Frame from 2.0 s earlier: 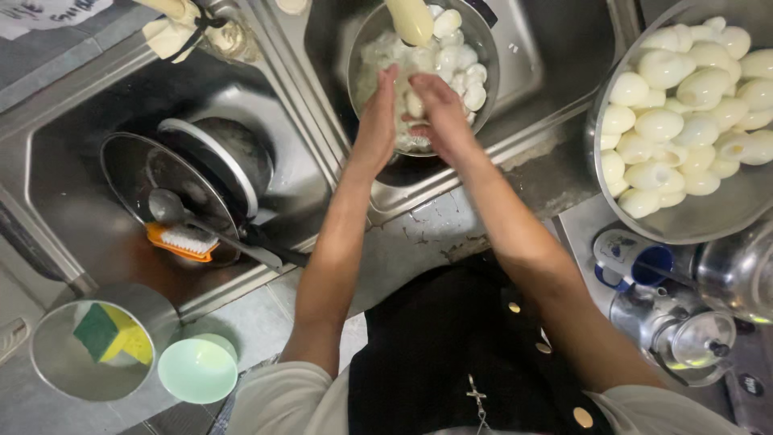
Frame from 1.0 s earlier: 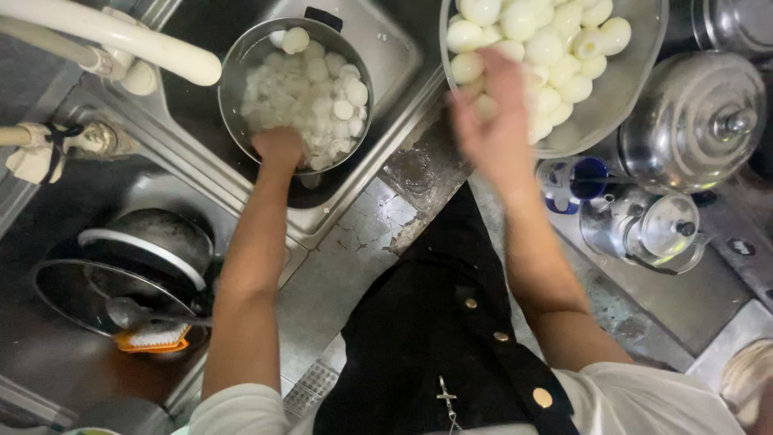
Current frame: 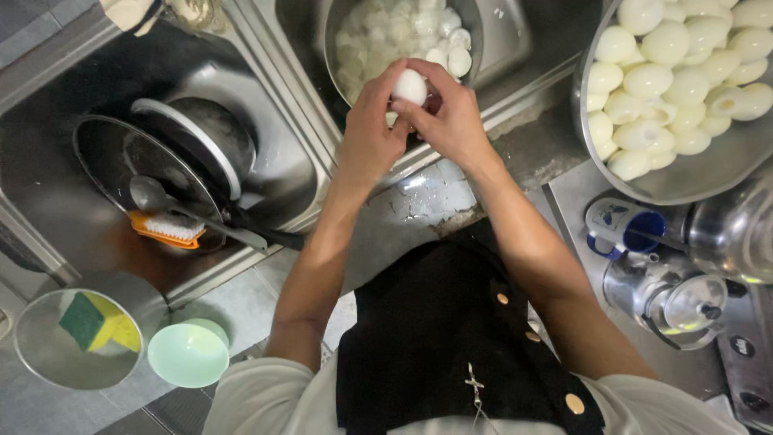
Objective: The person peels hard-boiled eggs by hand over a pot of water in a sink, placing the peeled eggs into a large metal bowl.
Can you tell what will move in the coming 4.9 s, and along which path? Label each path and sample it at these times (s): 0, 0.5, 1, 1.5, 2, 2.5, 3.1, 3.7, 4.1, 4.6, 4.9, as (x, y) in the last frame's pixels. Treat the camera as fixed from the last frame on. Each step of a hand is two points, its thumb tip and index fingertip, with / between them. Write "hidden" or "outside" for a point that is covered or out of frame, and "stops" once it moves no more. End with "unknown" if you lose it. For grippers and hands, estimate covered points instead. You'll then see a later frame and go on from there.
white boiled egg: (409, 88) (411, 105) (376, 46) (392, 52) (363, 68) (383, 61) hidden hidden hidden hidden hidden
white boiled egg: hidden hidden hidden hidden hidden hidden hidden hidden (438, 88) (400, 114) (412, 108)
left hand: (411, 114)/(400, 63) (417, 124)/(410, 78) (362, 33)/(368, 21) (358, 21)/(394, 28) (336, 38)/(374, 56) (361, 50)/(382, 42) (385, 26)/(384, 19) (422, 35)/(415, 22) (399, 91)/(404, 91) (416, 130)/(393, 88) (416, 130)/(404, 82)
right hand: (402, 107)/(407, 68) (424, 94)/(410, 87) (406, 51)/(409, 20) (388, 72)/(391, 34) (433, 47)/(433, 21) (423, 68)/(423, 36) (400, 93)/(392, 70) (763, 42)/(771, 28) (428, 97)/(433, 64) (409, 109)/(402, 99) (403, 122)/(411, 85)

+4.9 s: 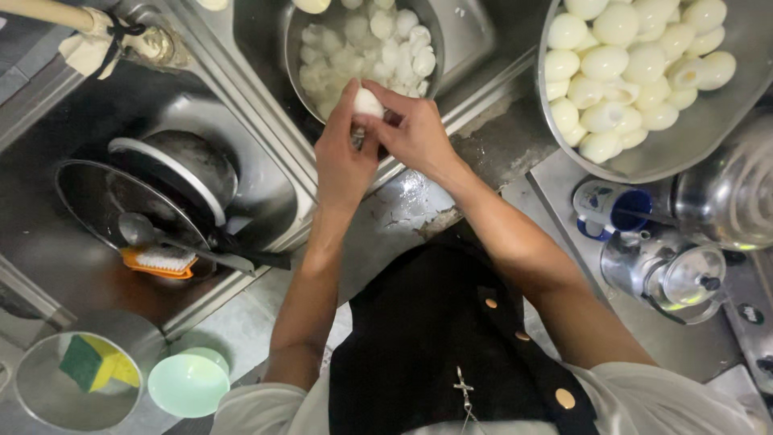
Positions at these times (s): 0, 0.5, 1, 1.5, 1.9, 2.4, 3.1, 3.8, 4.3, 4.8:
white boiled egg: (367, 105) (366, 111) (341, 66) (362, 86) (341, 91) (360, 89) (388, 35) hidden hidden hidden
white boiled egg: hidden hidden hidden hidden hidden hidden hidden (408, 72) (378, 115) (377, 109)
left hand: (375, 126)/(353, 80) (379, 133)/(357, 88) (338, 38)/(342, 37) (331, 52)/(352, 57) (308, 53)/(340, 67) (347, 68)/(359, 61) (365, 77)/(367, 65) (407, 68)/(409, 58) (347, 97)/(342, 68) (380, 128)/(364, 83)
right hand: (361, 120)/(364, 82) (378, 99)/(370, 97) (375, 80)/(368, 38) (363, 87)/(358, 69) (388, 76)/(391, 36) (384, 76)/(378, 52) (377, 55)/(395, 20) (692, 38)/outside (381, 132)/(374, 95) (367, 126)/(368, 84)

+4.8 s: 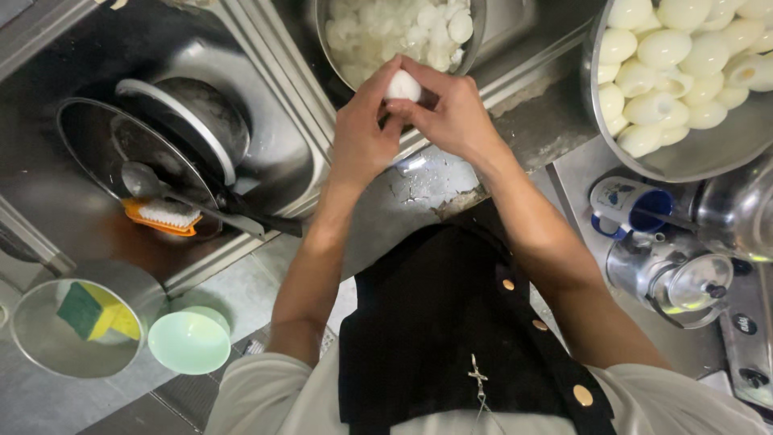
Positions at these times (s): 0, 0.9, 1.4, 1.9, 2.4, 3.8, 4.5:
white boiled egg: (403, 87) (391, 91) (358, 83) (365, 80) (385, 104) (394, 69) (409, 23)
left hand: (403, 107)/(393, 57) (398, 112)/(387, 64) (328, 72)/(343, 63) (333, 60)/(363, 57) (344, 61)/(386, 66) (371, 53)/(380, 51) (404, 14)/(402, 7)
right hand: (390, 103)/(397, 59) (420, 61)/(411, 73) (374, 90)/(373, 61) (410, 62)/(414, 29) (395, 110)/(381, 78) (383, 93)/(391, 39) (403, 41)/outside

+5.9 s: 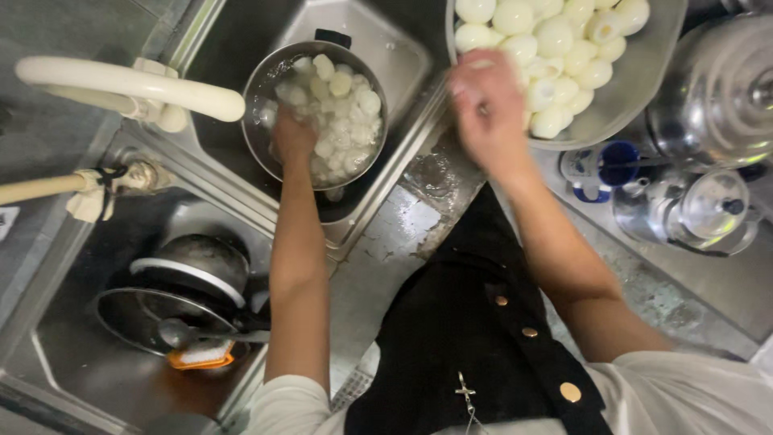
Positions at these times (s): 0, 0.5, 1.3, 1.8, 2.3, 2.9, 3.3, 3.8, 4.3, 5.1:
white boiled egg: hidden (320, 139) (309, 182) (315, 185) (282, 188) (286, 186) (294, 184) (299, 175) (287, 176) (315, 161)
left hand: (313, 109)/(294, 97) (303, 141)/(305, 135) (319, 195)/(289, 169) (331, 198)/(302, 169) (252, 180)/(268, 168) (240, 184)/(270, 170) (250, 178)/(283, 169) (248, 172)/(284, 153) (253, 175)/(275, 159) (305, 160)/(304, 145)
right hand: (458, 89)/(455, 81) (321, 160)/(314, 115) (303, 198)/(293, 160) (315, 171)/(316, 175) (310, 155)/(303, 130) (294, 206)/(273, 170) (298, 177)/(287, 169) (301, 192)/(282, 166) (303, 146)/(297, 129) (308, 173)/(283, 148)

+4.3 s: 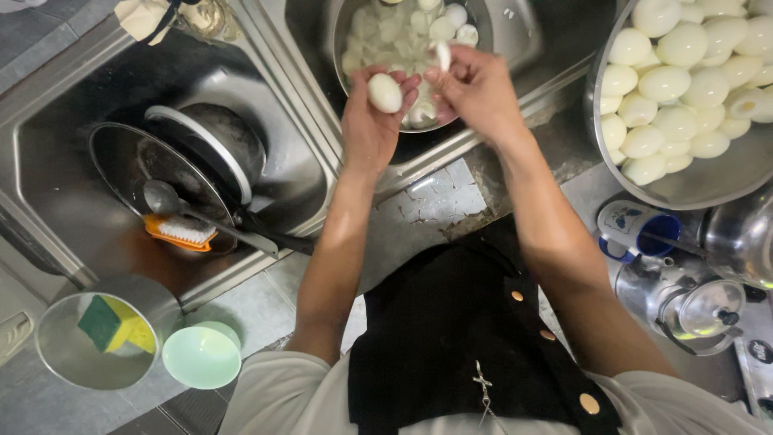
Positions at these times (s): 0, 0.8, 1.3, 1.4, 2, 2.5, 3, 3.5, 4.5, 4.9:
white boiled egg: (385, 93) (404, 93) (450, 100) (465, 103) hidden hidden hidden hidden hidden hidden
white boiled egg: hidden hidden hidden hidden (426, 52) (409, 117) (420, 104) (423, 108) (412, 90) (387, 95)
left hand: (354, 74)/(382, 69) (390, 88)/(397, 72) (467, 19)/outside (470, 34)/(463, 8) (410, 10)/(421, 51) (381, 66)/(368, 32) (426, 125)/(411, 78) (433, 130)/(420, 87) (375, 54)/(399, 56) (360, 63)/(390, 76)
right hand: (426, 70)/(424, 50) (396, 102)/(387, 63) (423, 112)/(426, 90) (455, 116)/(461, 79) (454, 78)/(473, 38) (419, 126)/(404, 99) (413, 117)/(416, 82) (438, 99)/(427, 94) (418, 101)/(407, 77) (440, 67)/(445, 36)

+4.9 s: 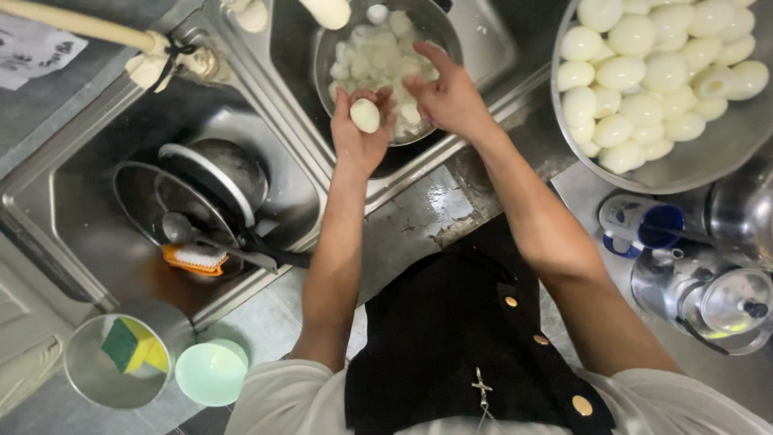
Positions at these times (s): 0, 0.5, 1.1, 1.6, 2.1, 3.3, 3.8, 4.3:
white boiled egg: (365, 115) (384, 101) (379, 124) (381, 127) (375, 126) (371, 113) (478, 125) (698, 122)
broken piece of egg white: hidden hidden (413, 98) (407, 109) (401, 108) hidden hidden hidden
left hand: (337, 88)/(366, 97) (360, 92)/(375, 84) (387, 103)/(395, 103) (396, 118)/(402, 119) (392, 110)/(395, 114) (356, 93)/(374, 94) (419, 100)/(430, 98) (414, 72)/(415, 46)
right hand: (404, 85)/(408, 56) (386, 114)/(387, 84) (423, 94)/(402, 82) (418, 103)/(396, 96) (405, 114)/(412, 95) (698, 36)/(717, 17) (453, 121)/(469, 89) (681, 124)/(708, 98)

